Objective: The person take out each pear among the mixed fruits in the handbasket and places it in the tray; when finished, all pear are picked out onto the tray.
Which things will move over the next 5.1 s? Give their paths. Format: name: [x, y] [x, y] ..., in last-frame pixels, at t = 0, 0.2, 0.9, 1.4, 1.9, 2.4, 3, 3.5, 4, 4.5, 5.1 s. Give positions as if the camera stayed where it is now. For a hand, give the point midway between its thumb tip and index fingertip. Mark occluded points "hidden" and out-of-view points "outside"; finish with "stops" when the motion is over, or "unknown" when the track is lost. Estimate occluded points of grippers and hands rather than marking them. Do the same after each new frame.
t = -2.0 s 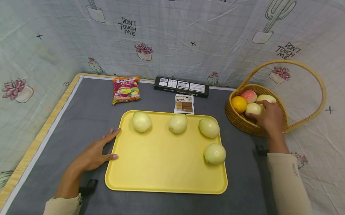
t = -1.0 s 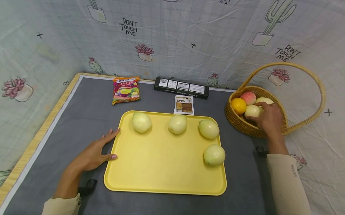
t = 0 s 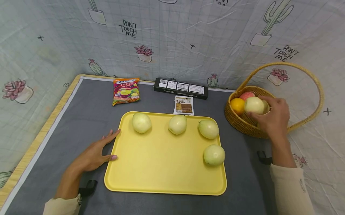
pale green pear: [254, 106] [252, 105] [237, 109] [221, 117] [205, 127] [191, 138] [185, 145] [185, 144] [183, 141] stops
right hand: [255, 104] [251, 103] [236, 109] [218, 118] [201, 129] [188, 139] [182, 146] [183, 145] [187, 142] [206, 128] [233, 118]

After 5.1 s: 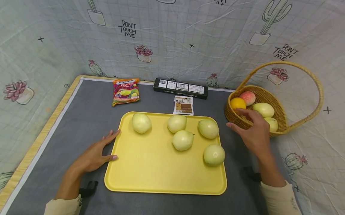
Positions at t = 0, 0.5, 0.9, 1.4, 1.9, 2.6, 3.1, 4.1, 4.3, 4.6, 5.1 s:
pale green pear: [263, 110] [263, 110] [263, 110] [263, 110] [263, 110] [261, 110] [261, 107] [247, 102] [241, 103] [234, 106] [216, 111]
right hand: [233, 117] [250, 112] [261, 107] [262, 105] [262, 106] [261, 106] [260, 103] [245, 100] [240, 101] [232, 105] [215, 110]

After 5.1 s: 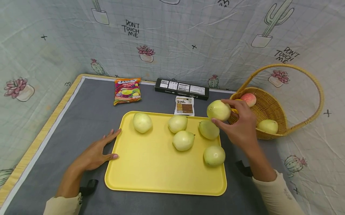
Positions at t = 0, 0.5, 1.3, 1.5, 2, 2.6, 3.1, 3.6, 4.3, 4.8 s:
pale green pear: [219, 111] [203, 115] [176, 128] [171, 130] [158, 135] [150, 136] [151, 138] [153, 137] stops
right hand: [217, 111] [200, 115] [172, 129] [168, 131] [154, 136] [145, 136] [146, 138] [148, 137] [152, 134] [166, 128]

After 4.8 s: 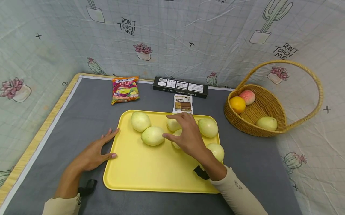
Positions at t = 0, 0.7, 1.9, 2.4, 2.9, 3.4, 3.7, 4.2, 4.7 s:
pale green pear: [267, 124] [267, 124] [267, 124] [267, 124] [267, 124] [265, 121] [264, 120] [266, 118] [266, 116]
right hand: [163, 127] [196, 118] [243, 113] [259, 112] [263, 112] [265, 113] [267, 113] [265, 109] [263, 112]

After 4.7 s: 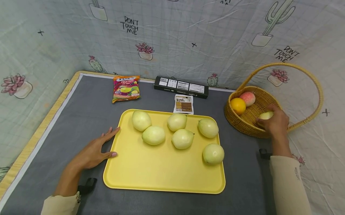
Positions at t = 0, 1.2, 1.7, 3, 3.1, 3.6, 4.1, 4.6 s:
pale green pear: [266, 118] [260, 110] [252, 108] [213, 121] [210, 123] [205, 130] [204, 136] [195, 143]
right hand: [263, 113] [257, 105] [248, 103] [206, 122] [203, 124] [197, 131] [194, 137] [185, 145]

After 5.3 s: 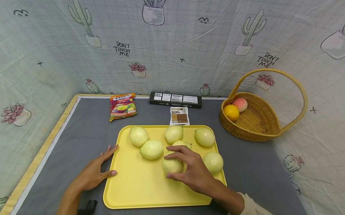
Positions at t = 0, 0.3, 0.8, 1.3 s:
pale green pear: [173, 165] [169, 167] [165, 171] [165, 171]
right hand: [164, 169] [159, 172] [156, 175] [156, 173]

